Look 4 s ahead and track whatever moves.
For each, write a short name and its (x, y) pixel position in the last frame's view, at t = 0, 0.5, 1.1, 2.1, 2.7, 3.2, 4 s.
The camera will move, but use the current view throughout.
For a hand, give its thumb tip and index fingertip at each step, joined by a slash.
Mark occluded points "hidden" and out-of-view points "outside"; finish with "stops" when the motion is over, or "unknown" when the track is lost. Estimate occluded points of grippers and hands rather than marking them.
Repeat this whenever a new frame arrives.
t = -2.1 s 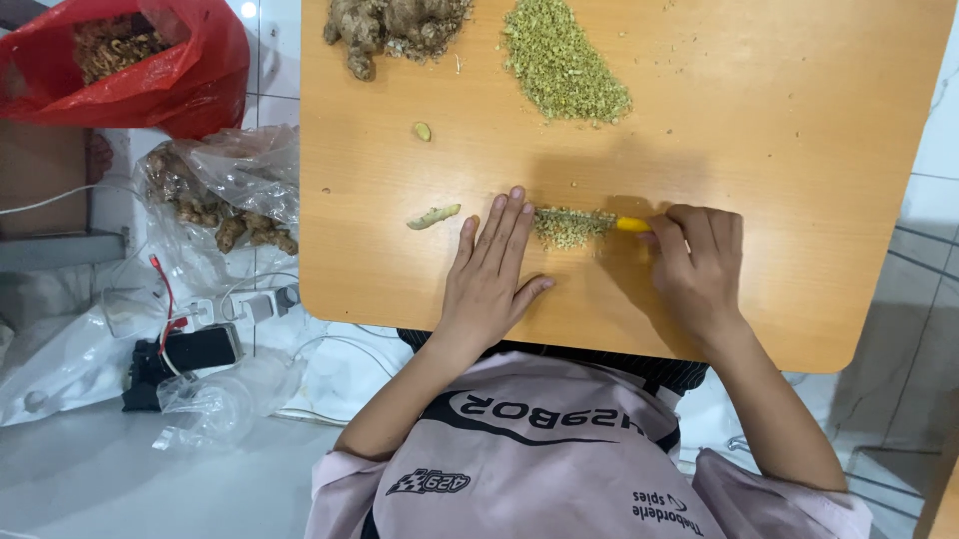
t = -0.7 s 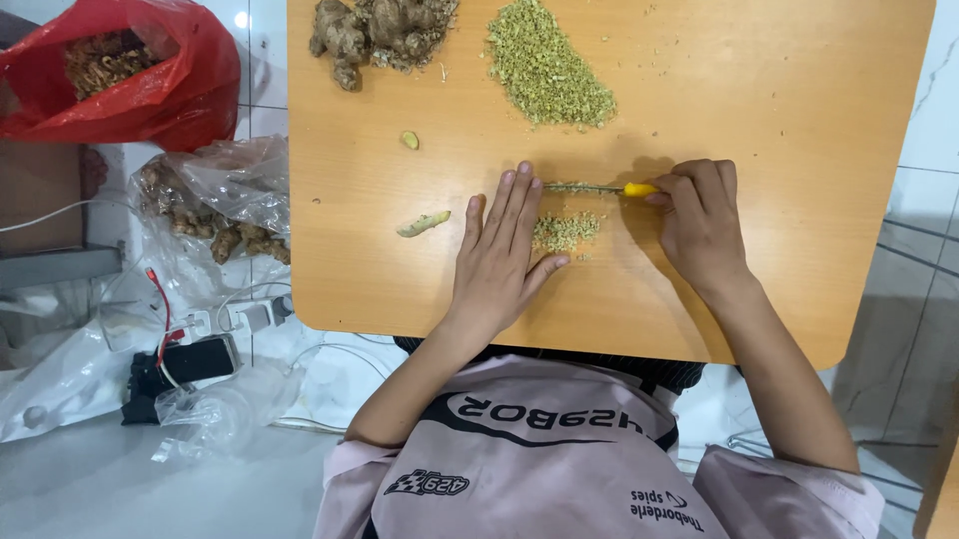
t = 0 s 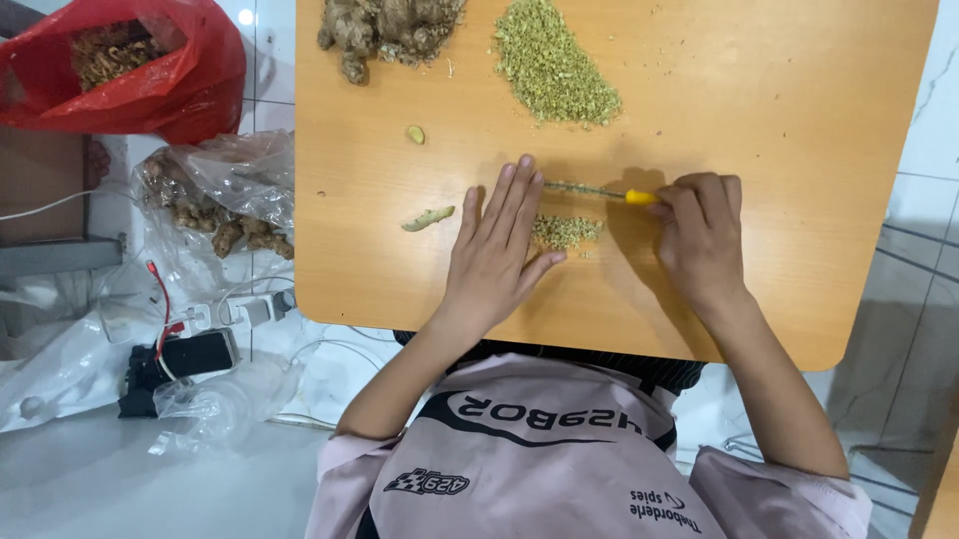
yellow-handled knife: (616, 195) (605, 214) (601, 226) (592, 229) (591, 225) (590, 234) (584, 244)
long peeled ginger piece: (427, 219) (427, 219) (427, 219) (450, 231) (564, 258) (565, 243) (572, 240)
left hand: (568, 255)/(539, 179) (559, 271)/(532, 198) unknown
right hand: (653, 196)/(657, 198) (641, 213)/(646, 214) (637, 225)/(645, 227) (627, 250)/(613, 255) (620, 251)/(609, 254) (621, 260)/(609, 263) (618, 275)/(611, 274)

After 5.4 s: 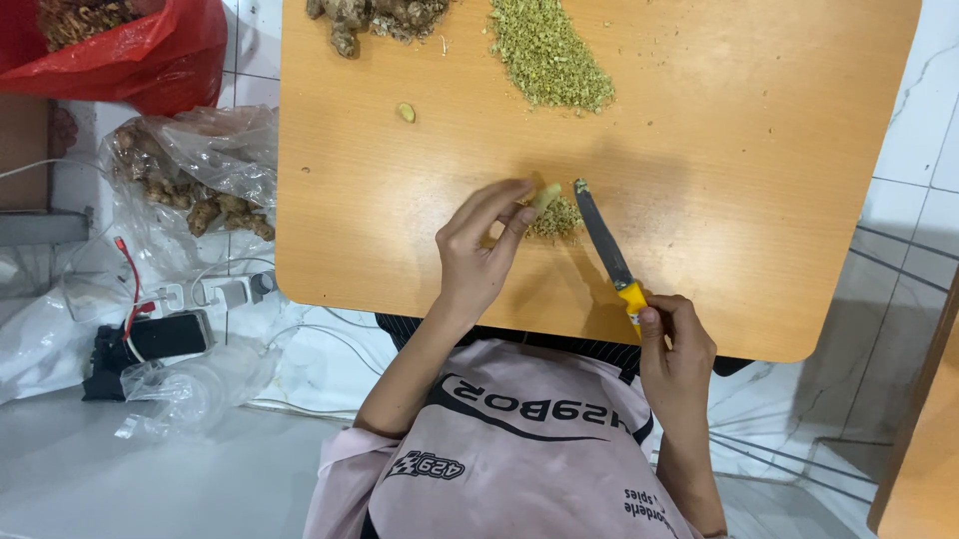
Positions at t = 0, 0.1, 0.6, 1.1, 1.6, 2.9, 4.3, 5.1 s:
yellow-handled knife: (620, 275) (614, 276) (609, 282) (595, 264) (590, 232) (589, 215) (586, 215) (575, 218)
long peeled ginger piece: (541, 201) (549, 203) (540, 198) (568, 231) (565, 242) (536, 241) (550, 226) (577, 227)
left hand: (530, 207)/(530, 184) (535, 211)/(533, 187) (532, 210)/(530, 193) (557, 248)/(561, 237) (556, 252)/(564, 247) (526, 235)/(537, 223) (549, 242)/(543, 212) (547, 233)/(564, 223)
right hand: (653, 308)/(646, 304) (647, 306)/(641, 302) (640, 312)/(635, 308) (626, 290)/(621, 290) (620, 257)/(615, 261) (609, 246)/(607, 238) (607, 247)/(575, 241) (598, 250)/(563, 250)

